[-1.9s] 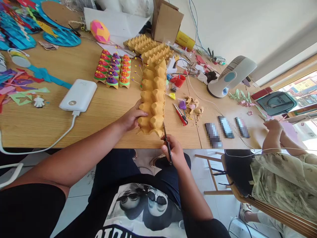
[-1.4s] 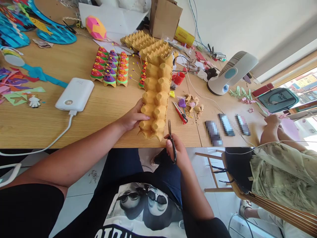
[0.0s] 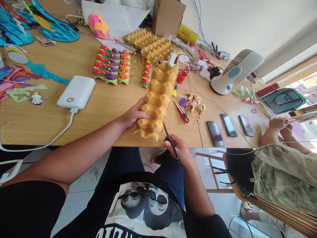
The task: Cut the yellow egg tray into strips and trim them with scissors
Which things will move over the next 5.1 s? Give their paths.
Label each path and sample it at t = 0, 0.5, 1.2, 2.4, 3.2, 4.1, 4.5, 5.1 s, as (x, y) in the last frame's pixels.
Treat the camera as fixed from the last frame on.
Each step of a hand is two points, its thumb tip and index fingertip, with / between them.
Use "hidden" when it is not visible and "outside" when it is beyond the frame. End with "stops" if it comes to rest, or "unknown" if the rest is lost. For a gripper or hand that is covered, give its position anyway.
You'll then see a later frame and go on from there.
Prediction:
yellow egg tray strip: (158, 101) (157, 103) (156, 105) (160, 120) (160, 120) (160, 121) (160, 112) (161, 111)
black-handled scissors: (169, 139) (168, 140) (168, 140) (177, 146) (174, 141) (172, 144) (181, 142) (174, 128)
left hand: (150, 117)/(154, 100) (149, 117)/(153, 101) (149, 116)/(153, 102) (148, 125)/(161, 110) (149, 128)/(162, 113) (149, 127)/(161, 111) (148, 121)/(160, 103) (150, 123)/(161, 103)
right hand: (160, 142)/(165, 144) (157, 142)/(165, 145) (156, 141)/(164, 145) (170, 153)/(175, 152) (171, 151)/(173, 149) (167, 151)/(172, 148) (170, 149)/(175, 142) (161, 131)/(168, 125)

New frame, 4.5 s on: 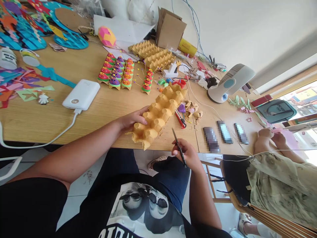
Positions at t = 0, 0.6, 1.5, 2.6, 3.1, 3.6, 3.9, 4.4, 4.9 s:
yellow egg tray strip: (159, 116) (160, 115) (164, 119) (164, 119) (165, 119) (166, 117) (167, 116) (155, 102) (155, 100)
black-handled scissors: (178, 145) (171, 132) (175, 134) (175, 133) (173, 134) (174, 132) (174, 132) (178, 130) (173, 125)
left hand: (147, 124)/(159, 108) (149, 126)/(160, 108) (151, 131)/(163, 114) (152, 132)/(164, 115) (152, 133)/(165, 113) (153, 134)/(164, 114) (154, 134)/(165, 114) (149, 120)/(153, 104) (149, 118)/(152, 103)
right hand: (167, 152)/(172, 145) (159, 134)/(166, 129) (162, 137)/(169, 132) (162, 138)/(169, 132) (162, 140)/(166, 132) (164, 139)/(168, 133) (165, 138)/(168, 132) (169, 132)/(174, 127) (169, 130)/(172, 124)

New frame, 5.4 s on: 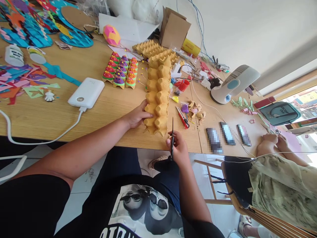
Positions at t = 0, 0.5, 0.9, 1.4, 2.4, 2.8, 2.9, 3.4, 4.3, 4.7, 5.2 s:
yellow egg tray strip: (158, 96) (158, 96) (157, 93) (157, 93) (160, 108) (161, 108) (161, 108) (163, 108) (161, 107) stops
black-handled scissors: (172, 137) (169, 136) (170, 136) (169, 138) (172, 136) (169, 132) (169, 131) (167, 132) (168, 132) (170, 129) (168, 133)
left hand: (154, 117)/(155, 101) (154, 117)/(155, 101) (155, 117)/(156, 97) (156, 119)/(156, 98) (154, 118)/(159, 107) (154, 119)/(162, 111) (154, 120)/(162, 111) (155, 122)/(161, 110) (155, 122)/(159, 109) (155, 121)/(159, 108) (154, 120)/(160, 106)
right hand: (163, 139)/(168, 134) (161, 136)/(164, 136) (162, 135)/(164, 137) (163, 136)/(165, 139) (163, 139)/(167, 135) (166, 135)/(168, 128) (165, 134)/(167, 127) (162, 135)/(164, 129) (165, 133)/(166, 127) (166, 131)/(168, 128) (164, 134)/(166, 127)

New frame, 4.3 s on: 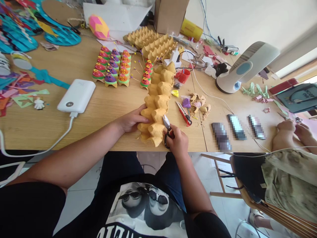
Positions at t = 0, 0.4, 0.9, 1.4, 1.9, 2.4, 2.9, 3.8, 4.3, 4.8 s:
left hand: (151, 122)/(156, 106) (151, 121)/(156, 106) (150, 120)/(157, 103) (151, 121)/(157, 104) (151, 120)/(155, 104) (150, 120)/(156, 105) (152, 120)/(156, 107) (151, 115)/(157, 111) (151, 116)/(155, 112) (152, 120)/(157, 110)
right hand: (165, 132)/(166, 125) (166, 130)/(168, 126) (164, 133)/(166, 126) (164, 133)/(166, 126) (164, 133)/(166, 127) (164, 132)/(166, 128) (164, 132)/(165, 129) (161, 133)/(163, 137) (161, 134)/(163, 132) (164, 132)/(166, 133)

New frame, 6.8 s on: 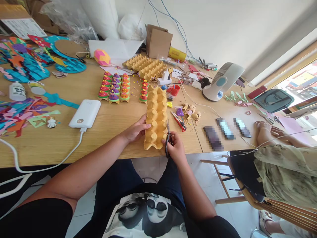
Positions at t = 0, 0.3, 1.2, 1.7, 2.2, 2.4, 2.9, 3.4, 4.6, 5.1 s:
yellow egg tray strip: (156, 118) (156, 118) (153, 118) (153, 116) (154, 112) stops
black-handled scissors: (168, 136) (166, 138) (170, 145) (168, 144) (166, 141) stops
left hand: (152, 126)/(155, 115) (155, 124)/(153, 118) (150, 110)/(157, 114) (149, 109)/(157, 115) (152, 113)/(156, 110) stops
right hand: (160, 140)/(166, 134) (160, 142)/(164, 136) (163, 147)/(166, 143) (162, 143)/(163, 146) (160, 141)/(163, 146) (160, 143)/(164, 146) (159, 139)/(165, 145) stops

